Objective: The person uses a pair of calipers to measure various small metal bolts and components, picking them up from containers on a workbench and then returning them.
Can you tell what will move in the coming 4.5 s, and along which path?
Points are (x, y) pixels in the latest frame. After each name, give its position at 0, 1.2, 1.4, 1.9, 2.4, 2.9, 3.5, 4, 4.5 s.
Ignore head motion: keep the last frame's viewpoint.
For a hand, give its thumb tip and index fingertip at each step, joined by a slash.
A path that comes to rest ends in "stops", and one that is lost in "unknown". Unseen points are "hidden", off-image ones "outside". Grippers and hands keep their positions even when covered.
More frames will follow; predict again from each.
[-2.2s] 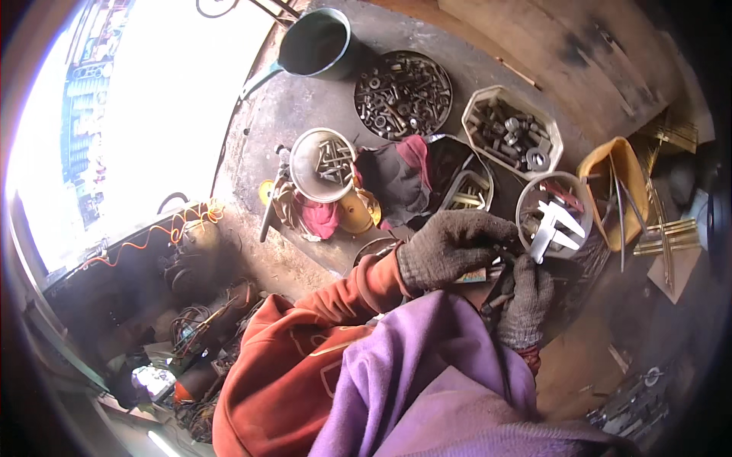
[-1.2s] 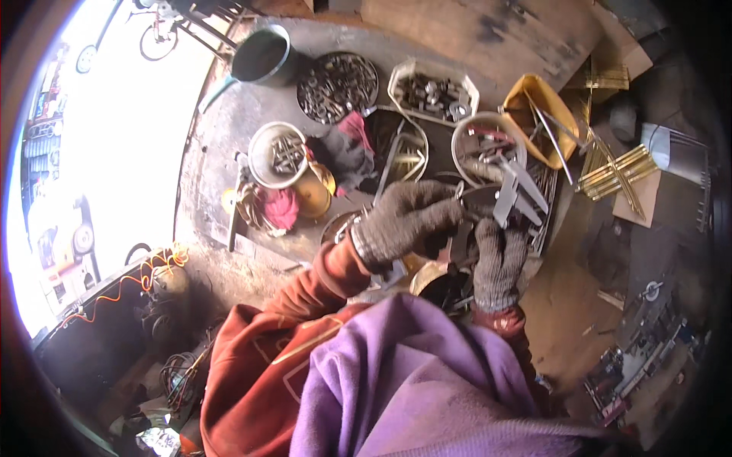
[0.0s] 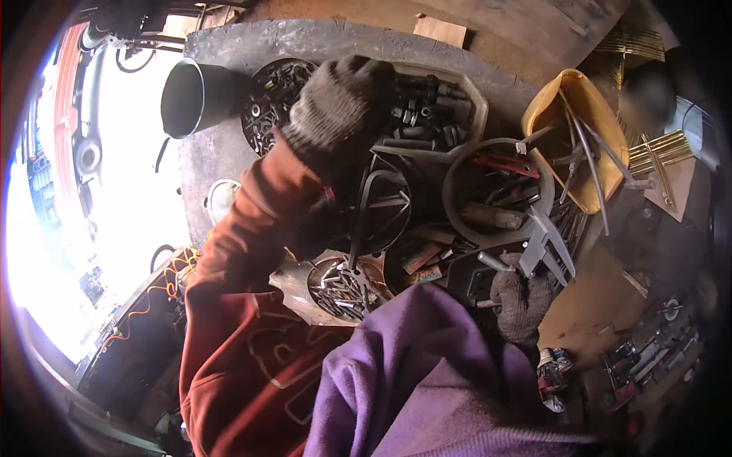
silver vernier calipers: (534, 248) (533, 269) (505, 299) (508, 233) (513, 218) (516, 215) (513, 223) (512, 228) (511, 230)
threaded steel bolt: (494, 263) (460, 297) (460, 325) (468, 260) (471, 240) (478, 238) (471, 241) stops
threaded steel bolt: (487, 304) (456, 328) (447, 346) (456, 293) (466, 277) (471, 272) (466, 274) stops
large steel washer: hidden hidden hidden hidden hidden (401, 114) (433, 103) stops
left hand: (381, 106)/(396, 92) (415, 317)/(445, 280) (424, 330)/(437, 313) (446, 264)/(458, 247) (451, 159)/(423, 111) (429, 184)/(399, 130) (410, 177)/(363, 128) (421, 172)/(395, 115) (410, 158)/(401, 130)
right hand: (501, 275)/(502, 260) (477, 308)/(491, 280) (463, 328)/(482, 303) (475, 268)/(484, 252) (484, 249)/(488, 233) (484, 247)/(491, 232) (482, 252)/(485, 236) (477, 257)/(486, 239) (477, 258)/(483, 242)

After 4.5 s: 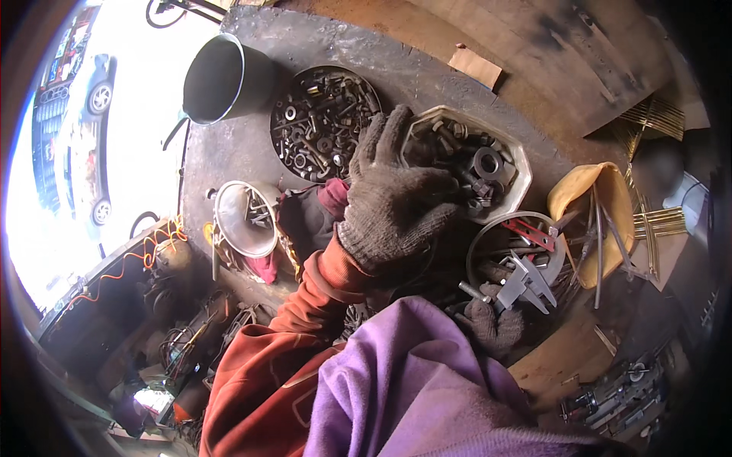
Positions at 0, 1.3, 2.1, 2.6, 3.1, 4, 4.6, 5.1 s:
silver vernier calipers: (514, 287) (540, 272) (492, 447) outside (465, 455) (517, 309) (509, 316) (510, 318)
threaded steel bolt: (474, 292) (487, 282) (452, 431) (419, 456) (422, 446) (481, 317) (476, 326) (477, 329)
large steel washer: (487, 162) (487, 162) (487, 162) (487, 162) (487, 162) (487, 162) (469, 153) (453, 146)
left hand: (447, 210)/(446, 180) (462, 322)/(476, 285) (410, 416)/(438, 403) outside/(422, 448) (403, 447)/(419, 440) (407, 210)/(413, 187) (451, 216)/(473, 174) (445, 229)/(472, 193)
right hand: (478, 307)/(486, 293) (490, 299)/(496, 283) (450, 443)/(467, 429) outside/(432, 456) (431, 450)/(436, 446) (484, 327)/(492, 320) (487, 328)/(492, 317) (489, 322)/(492, 312)

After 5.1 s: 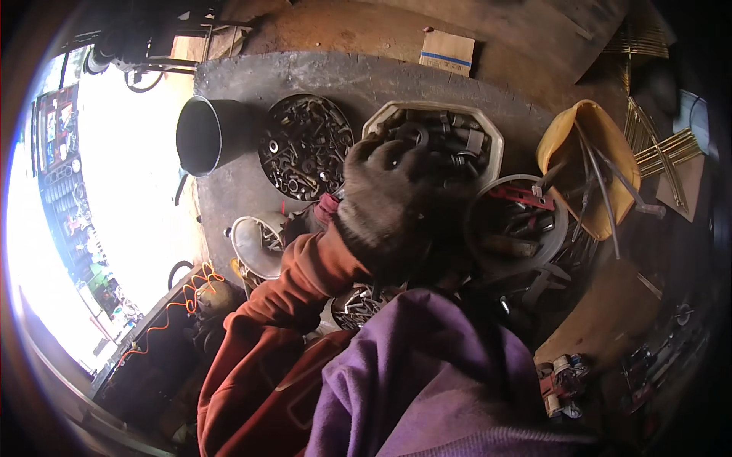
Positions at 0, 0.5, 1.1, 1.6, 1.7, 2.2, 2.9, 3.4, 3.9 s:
silver vernier calipers: (536, 287) (539, 286) (538, 285) (543, 271) (554, 278) (551, 289) (537, 266) (552, 251) (566, 229)
threaded steel bolt: (506, 305) hidden hidden (507, 284) (513, 288) (471, 296) (468, 284) (486, 258) (494, 233)
threaded steel bolt: hidden hidden hidden hidden hidden hidden hidden (497, 253) (506, 225)
steel hex nut: hidden hidden hidden hidden hidden (449, 282) (454, 276) (474, 247) (481, 220)
left hand: (433, 214)/(449, 173) (442, 198)/(450, 159) (426, 139)/(423, 124) (414, 133)/(409, 124) (430, 137)/(426, 129) (457, 316)/(480, 292) (422, 268)/(429, 243) (444, 174)/(444, 143) (409, 214)/(416, 191)
right hand: (516, 296)/(518, 284) (514, 294)/(515, 284) (513, 292)/(513, 283) (517, 291)/(516, 280) (522, 301)/(520, 288) (488, 320)/(499, 300) (474, 293)/(487, 281) (490, 271)/(501, 259) (522, 247)/(524, 234)

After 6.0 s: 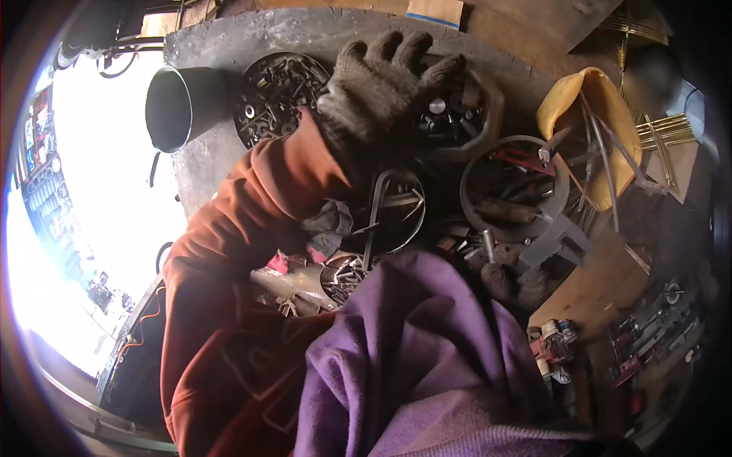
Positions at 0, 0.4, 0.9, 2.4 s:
silver vernier calipers: (547, 243) (552, 246) (548, 247) (507, 300)
threaded steel bolt: (489, 246) (498, 248) (494, 249) (443, 310)
shiny hex nut: hidden hidden (417, 84) (413, 300)
left hand: (443, 128)/(461, 56) (417, 97)/(438, 60) (421, 118)/(435, 92) (398, 304)/(408, 283)
right hand: (493, 281)/(487, 275) (493, 282)/(488, 275) (492, 269)/(487, 263) (453, 324)/(458, 300)

